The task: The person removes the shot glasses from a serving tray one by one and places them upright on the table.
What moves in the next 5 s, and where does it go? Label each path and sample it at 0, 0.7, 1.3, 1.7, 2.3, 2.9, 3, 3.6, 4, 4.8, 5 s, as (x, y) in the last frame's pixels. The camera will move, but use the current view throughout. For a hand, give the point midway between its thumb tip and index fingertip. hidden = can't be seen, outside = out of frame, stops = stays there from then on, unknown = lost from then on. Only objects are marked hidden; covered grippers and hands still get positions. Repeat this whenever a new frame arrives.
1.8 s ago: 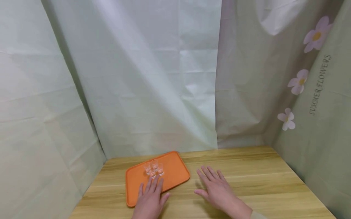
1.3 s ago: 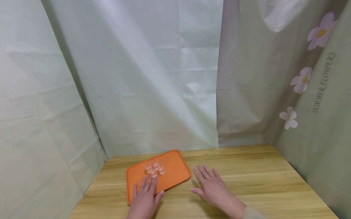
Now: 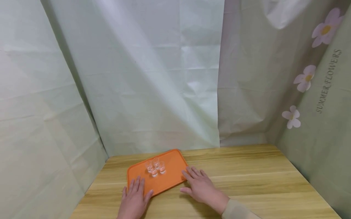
orange serving tray: (159, 175) (159, 175) (159, 175) (159, 175) (160, 175) (165, 175) (166, 175) (171, 176) (176, 177) (184, 178) (185, 178)
clear shot glass: (162, 168) (162, 168) (162, 168) (162, 169) (164, 170) (168, 171) (169, 171) (174, 172) (178, 173) (187, 175) (188, 174)
clear shot glass: (157, 163) (157, 163) (156, 164) (157, 164) (158, 164) (163, 165) (164, 165) (169, 167) (173, 167) (182, 168) (183, 168)
clear shot glass: (154, 172) (154, 172) (154, 172) (154, 172) (155, 173) (160, 173) (161, 174) (166, 174) (170, 174) (178, 175) (179, 175)
clear shot glass: (150, 167) (150, 167) (149, 167) (150, 167) (151, 167) (156, 167) (157, 167) (162, 168) (166, 168) (175, 169) (176, 168)
left hand: (141, 185) (139, 185) (138, 188) (138, 189) (138, 190) (144, 190) (144, 190) (149, 190) (152, 190) (160, 190) (161, 190)
right hand: (175, 182) (172, 183) (173, 185) (172, 186) (174, 188) (180, 192) (181, 192) (186, 197) (190, 199) (199, 203) (200, 204)

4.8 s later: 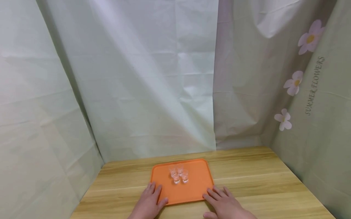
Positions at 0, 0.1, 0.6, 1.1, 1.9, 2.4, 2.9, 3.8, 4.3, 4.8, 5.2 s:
right hand: (197, 206) (199, 206) (201, 207) (202, 207) (202, 187) (193, 176) (190, 175) (189, 175) stops

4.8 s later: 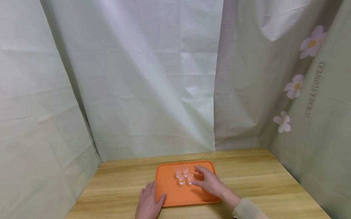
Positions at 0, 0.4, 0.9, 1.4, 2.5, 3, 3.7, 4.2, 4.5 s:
clear shot glass: (190, 179) (190, 179) (190, 178) (190, 178) (205, 172) (217, 168) (225, 166) stops
right hand: (186, 175) (186, 175) (184, 176) (183, 178) (198, 173) (211, 167) (219, 164) stops

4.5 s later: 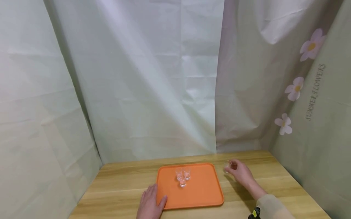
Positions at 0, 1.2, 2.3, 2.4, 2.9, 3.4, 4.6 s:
clear shot glass: (187, 175) (187, 175) (187, 175) (187, 175) (187, 174) (188, 174) (203, 172)
right hand: (222, 166) (200, 168) (183, 170) (183, 171) (181, 173) (181, 176) (195, 174)

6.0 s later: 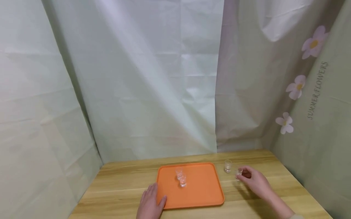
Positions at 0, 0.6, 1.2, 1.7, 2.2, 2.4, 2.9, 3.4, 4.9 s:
clear shot glass: (239, 175) (242, 171) (238, 166) stops
right hand: (231, 174) (236, 170) (231, 167) (231, 166) (228, 159) (221, 162) (201, 169) (185, 175) (177, 183)

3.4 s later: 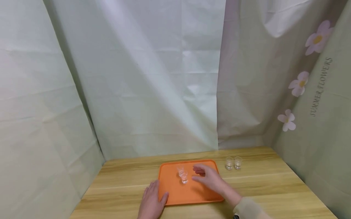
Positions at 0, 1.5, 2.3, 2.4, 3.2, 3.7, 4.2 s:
clear shot glass: (184, 178) (185, 178) (192, 177) (195, 176) (224, 174) (234, 176) (234, 175)
right hand: (186, 173) (178, 180) (185, 179) (188, 178) (216, 174) (226, 175) (227, 176)

